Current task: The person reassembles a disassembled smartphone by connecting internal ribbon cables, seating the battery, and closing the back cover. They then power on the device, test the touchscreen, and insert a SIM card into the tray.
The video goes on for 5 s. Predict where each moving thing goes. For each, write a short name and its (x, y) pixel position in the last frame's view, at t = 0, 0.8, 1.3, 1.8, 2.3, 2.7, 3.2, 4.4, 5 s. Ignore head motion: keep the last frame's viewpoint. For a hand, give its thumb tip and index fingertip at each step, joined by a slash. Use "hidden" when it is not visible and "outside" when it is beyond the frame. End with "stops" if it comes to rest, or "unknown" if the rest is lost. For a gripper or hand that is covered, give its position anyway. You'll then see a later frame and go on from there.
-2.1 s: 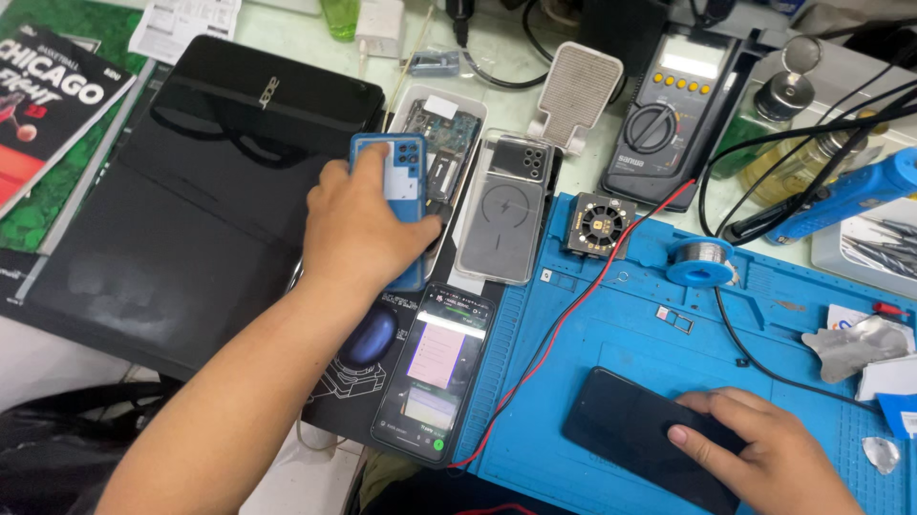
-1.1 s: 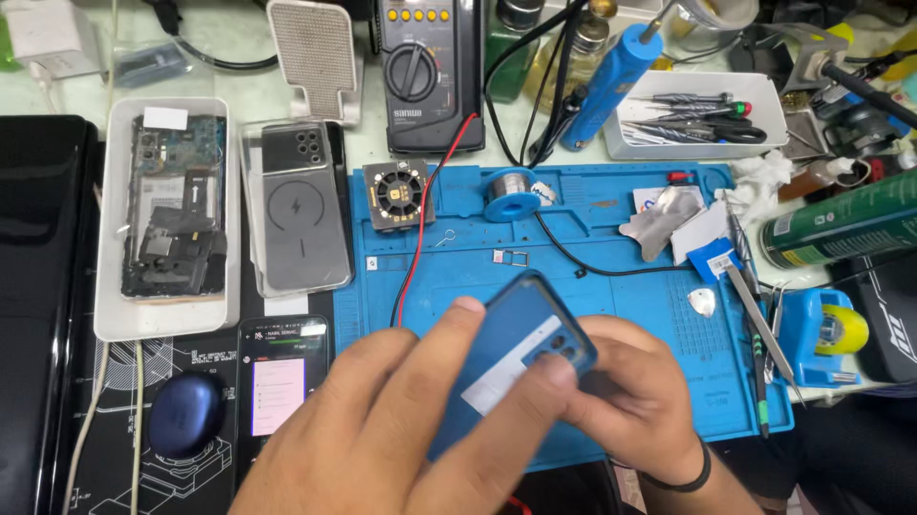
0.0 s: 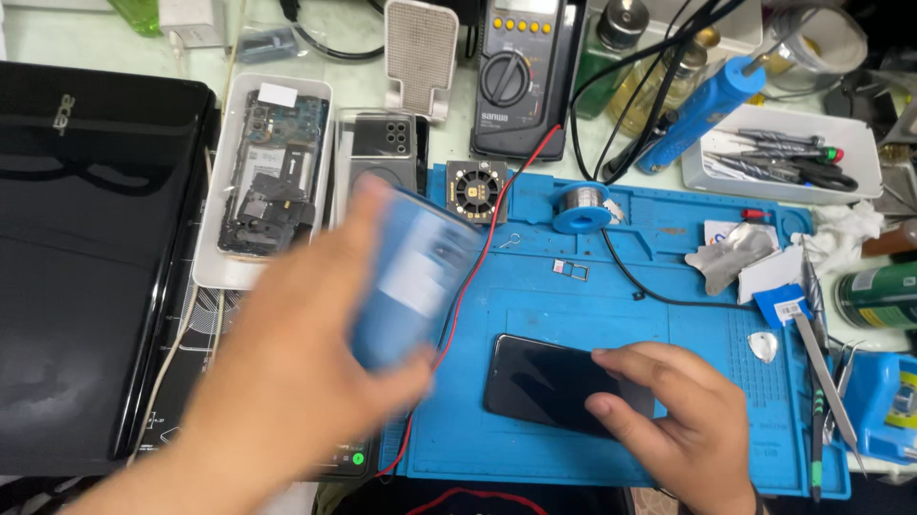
blue phone back cover: (411, 283) (260, 210) stops
black smartphone: (569, 386) (569, 386) (582, 374) (539, 377) (565, 409) (556, 365) (565, 364) stops
folded white paper: (771, 273) (771, 273) (771, 273) (771, 273) (771, 273) (771, 273) (764, 274) (564, 375) (538, 352)
left hand: (420, 353)/(363, 173) (308, 221)/(124, 126) (473, 448)/(443, 351) (527, 396)/(477, 297) (504, 433)/(489, 367) (425, 431)/(411, 354) (419, 442)/(417, 369) (552, 366)/(563, 351) (504, 330)/(525, 341)
right hand: (590, 404)/(610, 359) (592, 427)/(601, 343) (587, 441)/(596, 347) (583, 433)/(523, 367) (599, 468)/(582, 363) (574, 417)/(563, 323) (776, 284)/(773, 247) (588, 403)/(589, 384) (560, 408)/(569, 382)

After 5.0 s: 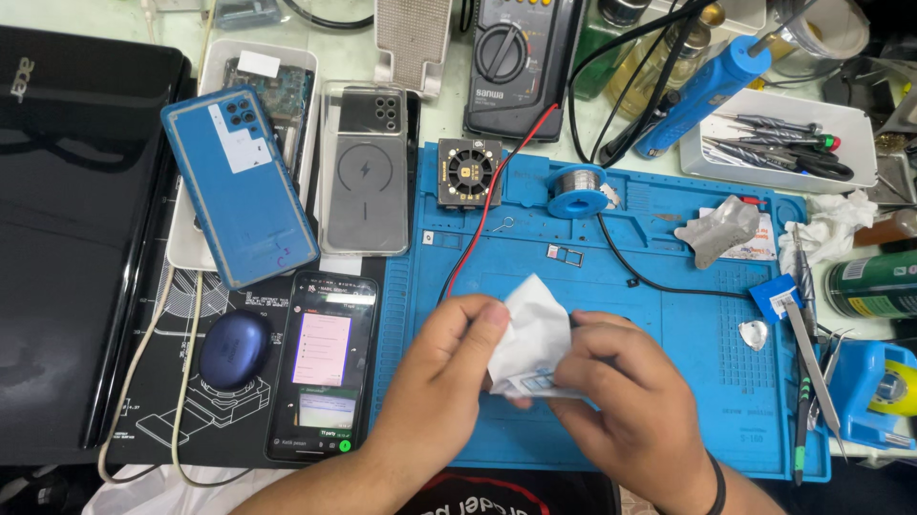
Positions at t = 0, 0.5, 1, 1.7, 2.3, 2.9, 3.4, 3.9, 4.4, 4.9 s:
folded white paper: (530, 338) (512, 352) (761, 257) (737, 126) stops
small white and blue packet: (533, 383) (577, 422) (818, 324) (578, 339) (525, 372) (364, 384) (363, 396) (375, 399) (419, 356) (423, 318)
silver tweezers: (812, 365) (812, 365) (812, 365) (812, 365) (812, 365) (787, 340) (791, 357) (767, 345) stops
black SIM tray: hidden hidden hidden hidden (522, 372) (363, 381) (364, 394) (375, 396) (418, 359) (420, 324)
left hand: (496, 316)/(517, 326) (453, 312)/(471, 309) (467, 353)/(487, 322) (543, 390)/(542, 343) (510, 397)/(510, 338) (367, 385)/(373, 369) (380, 398)/(377, 383) (392, 398)/(395, 394) (432, 375)/(436, 340) (437, 335)/(415, 287)
right hand: (550, 393)/(561, 367) (549, 428)/(557, 398) (757, 313)/(782, 317) (600, 350)/(593, 327) (550, 381)/(559, 321) (766, 345)/(781, 327) (780, 371)/(795, 361) (745, 326)/(763, 330) (779, 148)/(773, 141) (800, 161)/(780, 117)

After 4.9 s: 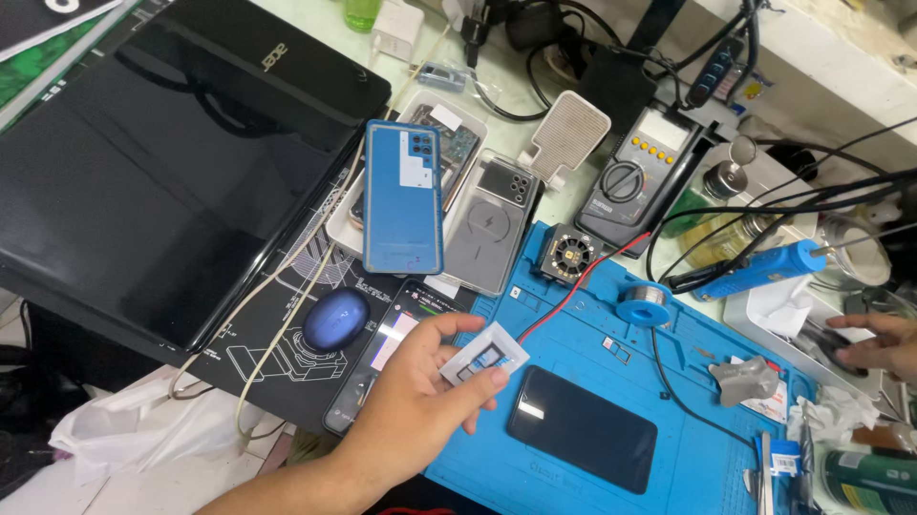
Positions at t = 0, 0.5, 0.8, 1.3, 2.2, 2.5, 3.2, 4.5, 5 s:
small white and blue packet: (484, 358) (492, 365) (501, 361) (549, 430) (540, 447) (525, 433) (527, 435) (517, 432) (528, 451)
black-handled scissors: (828, 343) (843, 385) outside (639, 508) (614, 514) outside (724, 493) (774, 489) (774, 489)
black SIM tray: (480, 362) (496, 365) (504, 362) (552, 428) (540, 446) (539, 429) stops
left hand: (498, 377)/(482, 329) (510, 383)/(509, 362) (516, 378)/(519, 372) (561, 449)/(562, 456) (554, 467)/(551, 473) (529, 442)/(527, 449) (530, 450)/(528, 421) (525, 448)/(519, 435) (549, 468)/(526, 457)
right hand: (809, 354)/(799, 312) (824, 406)/(847, 384) (833, 470)/(807, 456) outside/(578, 498) outside outside outside/(679, 511) (621, 389)/(634, 388) (553, 463)/(549, 449)

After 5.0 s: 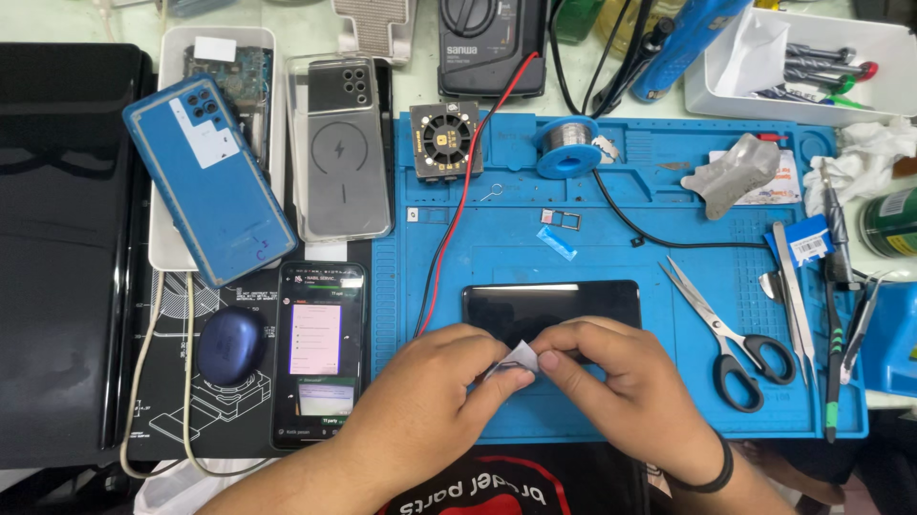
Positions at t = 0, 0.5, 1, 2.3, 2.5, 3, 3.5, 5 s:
small white and blue packet: (513, 362) (503, 345) (482, 342) (339, 182) stops
black SIM tray: (502, 348) (511, 348) (512, 355) hidden hidden (525, 327) stops
small white SIM card: (413, 215) (413, 215) (413, 215) (413, 215) (413, 215) (432, 241) (426, 264) (562, 321)
blue SIM tray: (436, 216) (436, 216) (436, 216) hidden hidden hidden (431, 264) hidden
left hand: (526, 379)/(506, 373) (519, 364)/(508, 371) (492, 352)/(499, 343) (409, 374)/(384, 315) (419, 439)/(403, 372) (416, 439)/(400, 377) (406, 325)/(380, 260) (435, 245)/(435, 227)
right hand: (545, 360)/(537, 348) (536, 372)/(529, 353) (538, 363)/(534, 353) (440, 229)/(442, 225) (447, 238)/(457, 233) (455, 238)/(461, 229) (448, 266)/(451, 251) (573, 319)/(578, 308)

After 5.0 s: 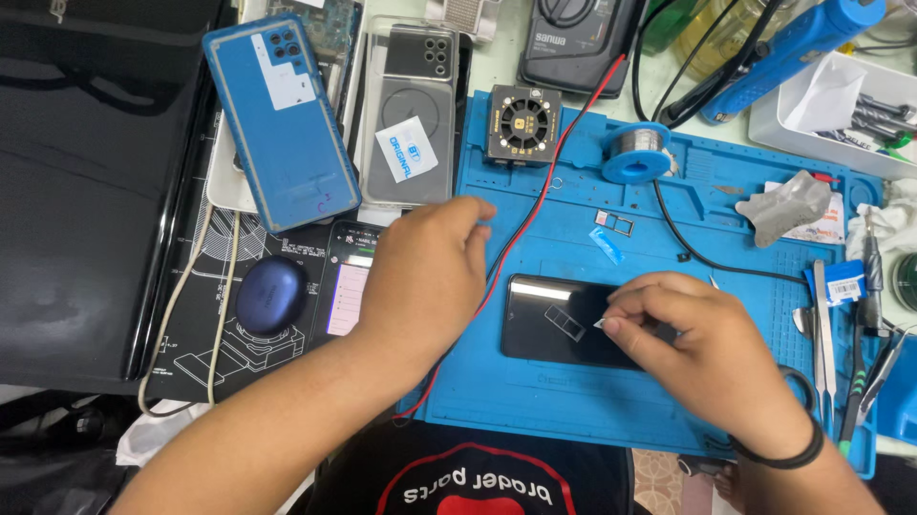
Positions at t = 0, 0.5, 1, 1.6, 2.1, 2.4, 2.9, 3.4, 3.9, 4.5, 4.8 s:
black SIM tray: (565, 322) (565, 322) (565, 331) (547, 369) (497, 335) (506, 331) (497, 307) (559, 345) (563, 355) (564, 360) (557, 363)
small white SIM card: (600, 323) (609, 329) (608, 328) (607, 328) (599, 336) (600, 340) (582, 343) (559, 345) (559, 353) (562, 358) (554, 361)
left hand: (486, 229)/(489, 211) (473, 281)/(466, 248) (514, 391)/(503, 347) (513, 371)/(525, 356) (459, 323)/(491, 316) (474, 327)/(499, 313) (473, 309)/(492, 300) (532, 349)/(559, 338) (540, 364)/(571, 352) (541, 380)/(565, 351) (540, 375)/(564, 365)
right hand: (605, 324)/(611, 314) (610, 342)/(621, 328) (566, 361)/(567, 331) (571, 397)/(574, 369) (601, 349)/(606, 331) (603, 351)/(611, 338) (593, 360)/(600, 342) (562, 363)/(570, 348) (565, 368)/(578, 354) (564, 371)/(579, 352) (565, 378)/(573, 361)

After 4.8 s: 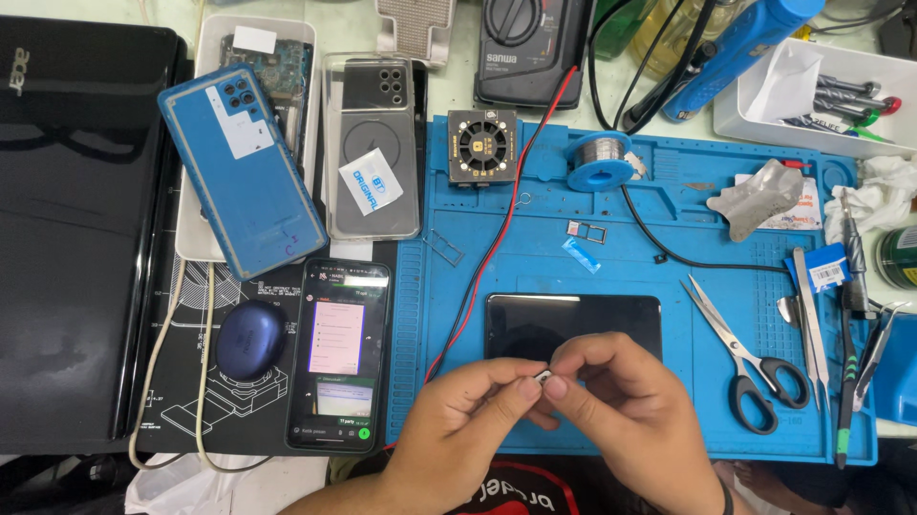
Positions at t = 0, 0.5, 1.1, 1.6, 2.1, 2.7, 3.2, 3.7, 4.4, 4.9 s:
black smartphone: (573, 336) (573, 336) (573, 336) (573, 336) (573, 336) (573, 333) (526, 303) (475, 294) (491, 289) (523, 304)
black SIM tray: (542, 379) (542, 386) (540, 386) (538, 379) (573, 374) (746, 386) (716, 369) (566, 390) (558, 398) (566, 397)
small white SIM card: (542, 375) (542, 384) (535, 377) (537, 377) (573, 371) (748, 384) (718, 367) (566, 387) (558, 396) hidden
left hand: (528, 391)/(553, 377) (523, 396)/(528, 350) (521, 391)/(508, 366) (525, 393)/(499, 370) (534, 389)/(513, 352) (558, 390)/(598, 297) (507, 345)/(556, 297) (467, 307)/(512, 281) (568, 327)/(474, 253) (588, 340)/(487, 255)
right hand: (556, 390)/(563, 372) (550, 407)/(561, 373) (552, 413)/(552, 381) (547, 394)/(544, 373) (585, 370)/(583, 367) (759, 388)/(760, 379) (730, 369)/(728, 362) (578, 388)/(572, 380) (562, 400)/(567, 390) (562, 404)/(564, 366)

